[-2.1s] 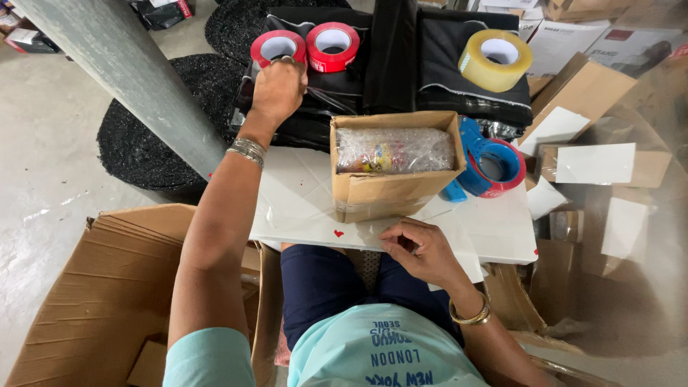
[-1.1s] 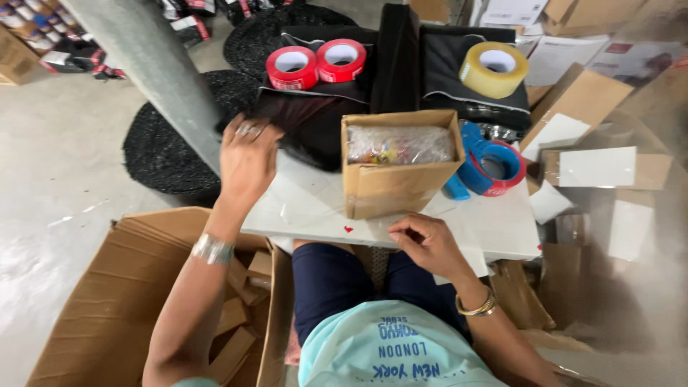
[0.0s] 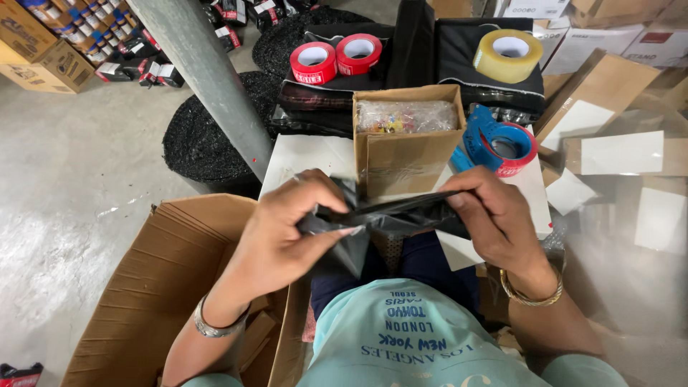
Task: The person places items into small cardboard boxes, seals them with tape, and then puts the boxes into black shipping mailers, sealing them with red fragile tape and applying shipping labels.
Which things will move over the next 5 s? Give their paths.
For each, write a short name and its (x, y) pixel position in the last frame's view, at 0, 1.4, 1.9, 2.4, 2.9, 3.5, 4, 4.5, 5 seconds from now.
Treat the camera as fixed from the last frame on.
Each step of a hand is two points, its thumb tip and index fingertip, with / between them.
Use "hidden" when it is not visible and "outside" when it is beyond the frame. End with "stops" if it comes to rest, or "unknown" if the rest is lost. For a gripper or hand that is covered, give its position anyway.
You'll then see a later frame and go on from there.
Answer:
black plastic mailer bag: (382, 218) (399, 172) (402, 174) (399, 158) (398, 144) (394, 114) (399, 123) (408, 181) (380, 114)
small cardboard box with bubble-wrapped item: (406, 140) hidden hidden hidden (392, 192) hidden hidden hidden hidden
left hand: (351, 228)/(347, 211) (350, 94)/(346, 98) (340, 102)/(347, 100) (338, 138)/(336, 122) (332, 176)/(325, 165) (341, 184)/(337, 186) (275, 48)/(279, 14) (273, 67)/(286, 45) (284, 159)/(304, 158)
right hand: (457, 195)/(448, 192) (472, 91)/(466, 93) (454, 99)/(441, 101) (464, 130)/(456, 128) (436, 178)/(440, 174) (421, 180)/(428, 166) (594, 41)/(593, 35) (569, 25)/(573, 19) (519, 116)/(507, 108)

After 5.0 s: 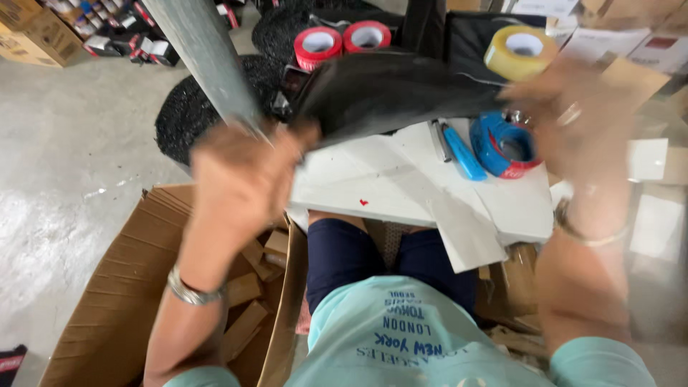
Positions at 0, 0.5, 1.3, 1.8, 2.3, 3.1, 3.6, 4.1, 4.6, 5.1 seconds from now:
black plastic mailer bag: (392, 95) (374, 151) (373, 173) (369, 176) (363, 167) (373, 178) (367, 163) (364, 173) (356, 167) (359, 149)
left hand: (286, 140)/(308, 141) (330, 255)/(328, 236) (316, 252)/(305, 220) (315, 256)/(308, 227) (308, 256)/(301, 226) (316, 222)/(344, 207) (314, 211)/(304, 216) (301, 201)/(295, 203) (361, 200)/(343, 167) (352, 188)/(313, 146)
right hand: (542, 104)/(529, 95) (476, 226)/(469, 217) (465, 208)/(464, 198) (319, 272)/(322, 262) (537, 249)/(547, 232) (455, 206)/(418, 187) (452, 182)/(468, 202) (441, 177)/(449, 176) (388, 190)/(389, 153) (398, 188)/(416, 154)

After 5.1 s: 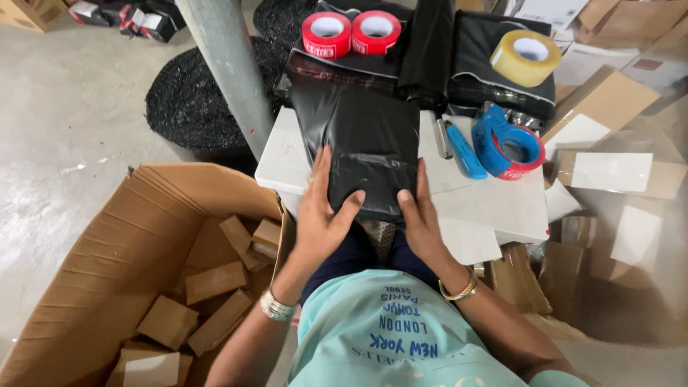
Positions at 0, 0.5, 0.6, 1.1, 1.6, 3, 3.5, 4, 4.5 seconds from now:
black plastic mailer bag: (365, 148) (374, 120) (370, 118) (378, 125) (360, 143) (333, 128) (361, 133) (363, 135) (410, 150)
blue tape dispenser with red fragile tape: (509, 145) (510, 140) (509, 137) (530, 105) (394, 107) (464, 233) (428, 194) (543, 161) (533, 169)
left hand: (359, 186)/(321, 142) (375, 194)/(370, 149) (376, 188)/(361, 146) (373, 183)/(360, 139) (377, 185)/(375, 160) (259, 121)/(273, 115) (310, 160)/(336, 149) (290, 152)/(320, 144) (316, 165)/(326, 147)
right hand: (401, 191)/(419, 159) (487, 163)/(511, 119) (492, 170)/(512, 122) (552, 110)/(552, 81) (435, 64)/(411, 49) (484, 246)/(484, 227) (418, 220)/(422, 196) (517, 186)/(537, 148) (461, 198)/(433, 179)

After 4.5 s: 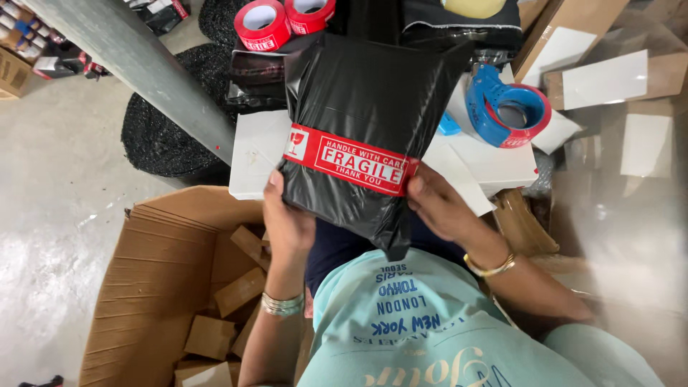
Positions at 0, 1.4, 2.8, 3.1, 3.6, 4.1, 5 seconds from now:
black plastic mailer bag: (360, 134) (317, 140) (317, 140) (317, 140) (317, 140) (344, 158) (337, 146)
white shipping label: (464, 183) (384, 132) (387, 144) (398, 152) (374, 188) (324, 126) (349, 147)
white label backing paper: hidden hidden hidden hidden (384, 140) (324, 72) (405, 2)
left hand: (269, 177)/(279, 153) (403, 224)/(401, 196) (369, 201)/(360, 175) (379, 214)/(380, 195) (339, 201)/(347, 199) (302, 187)/(308, 181) (346, 154)/(333, 125)
right hand: (422, 172)/(394, 157) (416, 188)/(407, 172) (383, 209)/(383, 204) (384, 205)/(386, 199) (414, 186)/(412, 185) (352, 90)/(355, 82) (333, 109)/(346, 71)

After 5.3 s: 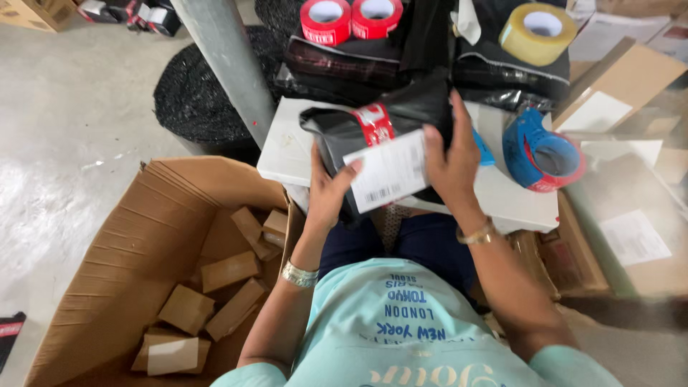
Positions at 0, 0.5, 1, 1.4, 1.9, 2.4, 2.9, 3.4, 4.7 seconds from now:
Garnier cardboard box with green stripe: (632, 217) (632, 217) (632, 217) (632, 217) (644, 239) (661, 248) outside (581, 101) (425, 76)
white shipping label: hidden hidden hidden hidden hidden (647, 298) outside (584, 120) (401, 171)
left hand: (348, 161)/(307, 133) (236, 148)/(183, 70) (397, 121)/(392, 90) (418, 150)/(419, 139) (442, 168)/(444, 162) (598, 278)/(570, 245) (619, 305)/(649, 235) (447, 187)/(444, 106) (415, 122)/(409, 60)
right hand: (430, 131)/(456, 99) (439, 162)/(438, 155) (531, 174)/(530, 166) outside outside outside outside (571, 208)/(629, 177) (412, 171)/(410, 156)

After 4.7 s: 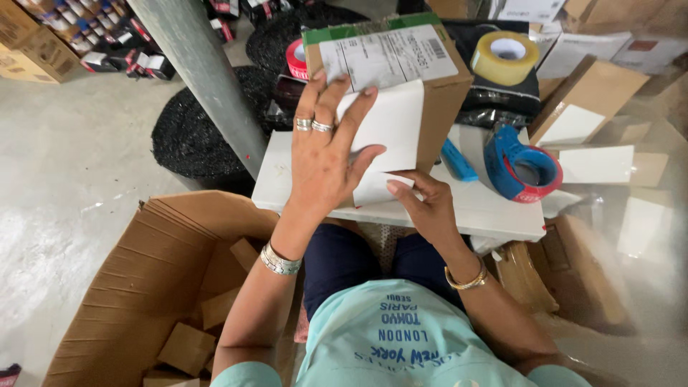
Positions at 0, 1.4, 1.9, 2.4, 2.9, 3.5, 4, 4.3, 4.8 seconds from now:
Garnier cardboard box with green stripe: (387, 102) (377, 127) (379, 93) stops
white shipping label: (382, 187) (403, 280) (475, 223) (483, 237) stops
left hand: (384, 144)/(369, 90) (371, 110)/(348, 73) (394, 152)/(387, 110) (467, 236)/(464, 185) (456, 257)/(469, 207) (367, 239)/(374, 235) (468, 213)/(469, 171) (474, 198)/(465, 157) (466, 252)/(474, 220)
right hand: (392, 186)/(389, 172) (424, 277)/(420, 272) (480, 237)/(473, 237) (472, 256)/(468, 270) (454, 129)/(456, 118) (422, 91)/(426, 90) (431, 95)/(439, 86) (427, 90)/(439, 86) (432, 63)/(434, 52)

